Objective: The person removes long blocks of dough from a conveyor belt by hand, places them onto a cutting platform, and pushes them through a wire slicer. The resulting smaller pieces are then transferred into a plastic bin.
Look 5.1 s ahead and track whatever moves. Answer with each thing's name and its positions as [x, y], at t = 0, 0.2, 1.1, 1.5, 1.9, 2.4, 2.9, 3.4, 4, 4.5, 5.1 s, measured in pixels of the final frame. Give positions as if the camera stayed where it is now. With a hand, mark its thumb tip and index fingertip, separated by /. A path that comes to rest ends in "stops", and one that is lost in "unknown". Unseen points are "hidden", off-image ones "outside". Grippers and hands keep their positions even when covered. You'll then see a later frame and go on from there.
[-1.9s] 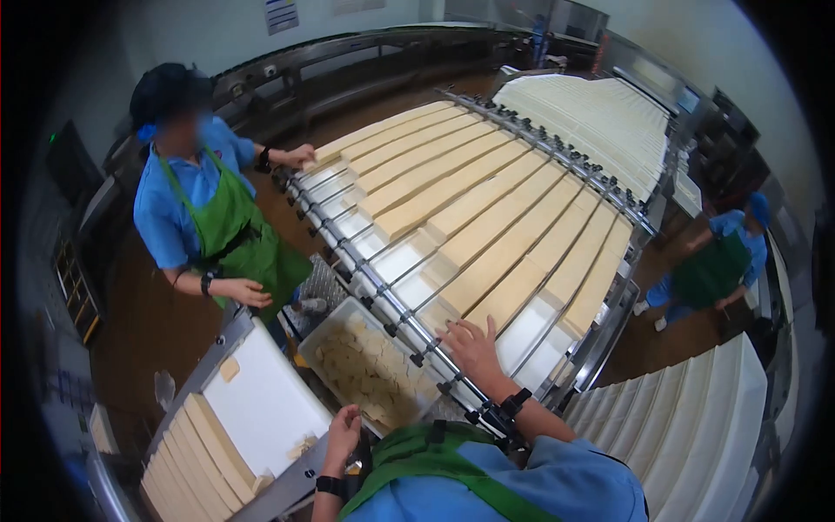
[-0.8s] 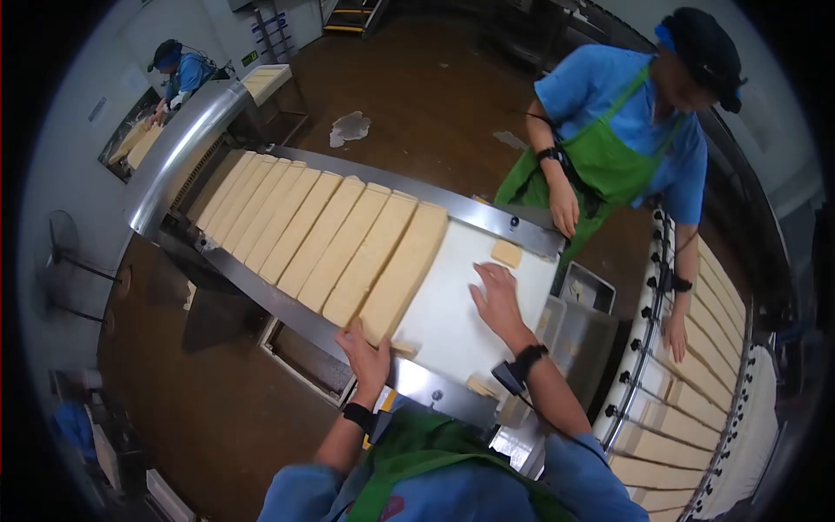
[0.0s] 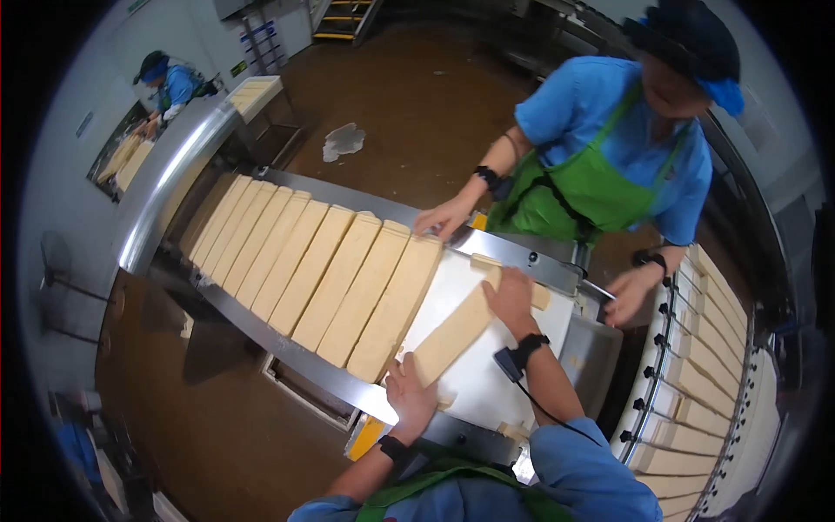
long pale dough block: [457, 331] [498, 347] [627, 512] [624, 513] [633, 516] [645, 509] hidden hidden hidden [638, 514] [638, 514]
long pale dough block: hidden hidden hidden hidden [427, 331] [427, 331] [406, 311] [406, 314] [493, 350] [575, 411] outside
left hand: [433, 383]/[406, 353] [456, 382]/[445, 342] outside/[625, 502] [608, 517]/[619, 496] [607, 513]/[633, 498] [587, 434]/[600, 415] [384, 378]/[354, 368] [403, 379]/[368, 356] [449, 384]/[435, 344] [523, 416]/[533, 386] outside
right hand: [484, 285]/[502, 276] [545, 323]/[565, 323] [653, 516]/[654, 514] [646, 511]/[655, 514] [612, 517]/[633, 507] [623, 494]/[645, 481] [485, 320]/[488, 299] [427, 261]/[438, 246] [544, 326]/[563, 323] [616, 422]/[636, 423] outside

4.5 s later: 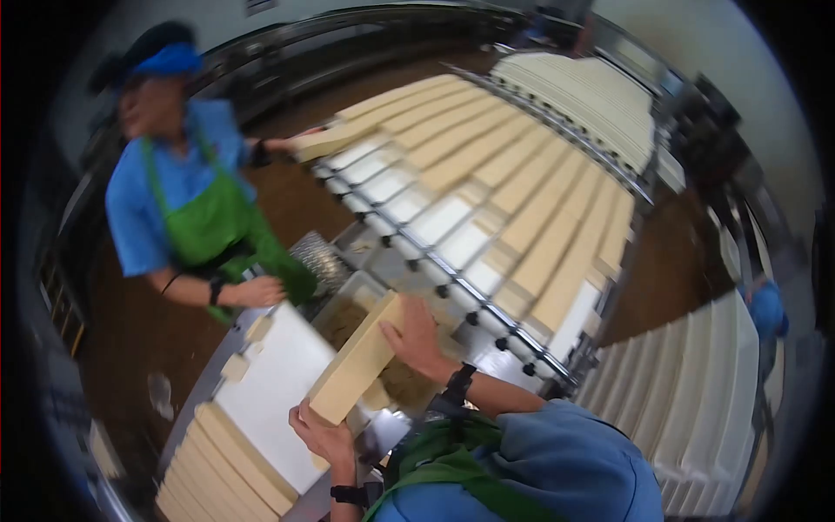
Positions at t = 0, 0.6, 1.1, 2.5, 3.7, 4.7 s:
long pale dough block: [357, 361] [573, 330] [568, 332] [592, 279] hidden [594, 303]
long pale dough block: [245, 457] [245, 457] [245, 457] [245, 457] [261, 437] [379, 284]
left hand: [341, 412]/[307, 399] [564, 382]/[555, 342] [560, 367]/[545, 344] [378, 376]/[366, 363] [306, 466]/[278, 480] [357, 342]/[329, 322]
right hand: [387, 323]/[405, 296] [605, 279]/[603, 281] [591, 278]/[598, 271] [552, 339]/[556, 299] [227, 410]/[219, 394] [404, 238]/[416, 219]

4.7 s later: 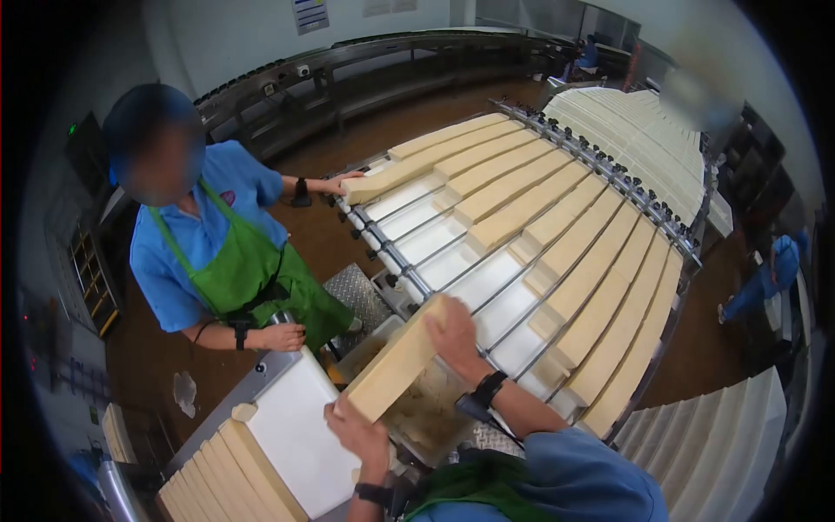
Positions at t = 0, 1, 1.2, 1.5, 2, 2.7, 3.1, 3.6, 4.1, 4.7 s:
long pale dough block: [395, 364] [489, 271] [493, 266] [484, 270] [499, 264] stops
long pale dough block: [261, 470] [261, 470] [261, 470] [261, 470] [261, 470] [285, 461] [290, 459] [317, 439] [439, 350] [495, 314]
left hand: [369, 414]/[341, 394] [472, 302]/[447, 271] [459, 295]/[430, 276] [439, 310]/[427, 294] [333, 416]/[318, 405] [316, 503]/[289, 511] [320, 500]/[291, 507] [333, 485]/[293, 480] [404, 400]/[384, 372] [478, 351]/[461, 314]
right hand: [427, 318]/[442, 298] [492, 256]/[513, 241] [479, 273]/[496, 253] [451, 306]/[453, 279] [462, 306]/[461, 278] [247, 431]/[239, 418] [254, 430]/[249, 413] [300, 403]/[305, 382] [483, 301]/[497, 288] [515, 276]/[535, 272]

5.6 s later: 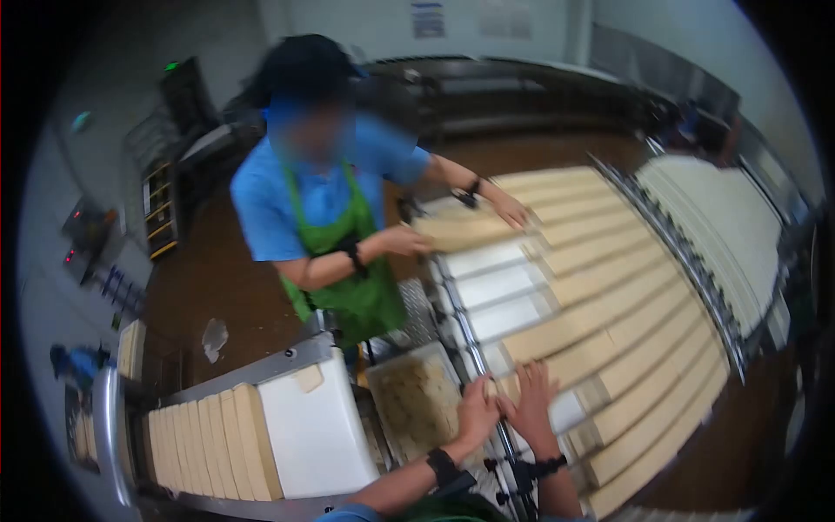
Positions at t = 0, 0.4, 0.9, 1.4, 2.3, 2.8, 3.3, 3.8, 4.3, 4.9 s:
long pale dough block: [555, 369] [566, 368] [550, 380] [553, 375] [595, 358] [561, 374] stops
long pale dough block: hidden hidden hidden hidden [247, 447] [239, 448] [247, 448] [273, 438] [305, 434] [525, 438]
left hand: [492, 398]/[488, 375] [445, 402]/[441, 384] [506, 422]/[498, 398] [521, 422]/[501, 396] [478, 431]/[476, 403] [280, 496]/[255, 494] [281, 489]/[255, 484] [284, 478]/[259, 467] [296, 473]/[269, 454] [470, 475]/[475, 440]
right hand: [502, 395]/[519, 367] [503, 403]/[501, 377] [574, 377]/[588, 362] [603, 348]/[618, 345] [506, 361]/[509, 339] [259, 413]/[252, 402] [246, 405]/[246, 392] [295, 395]/[301, 378] [321, 400]/[334, 394] [583, 389]/[595, 384]

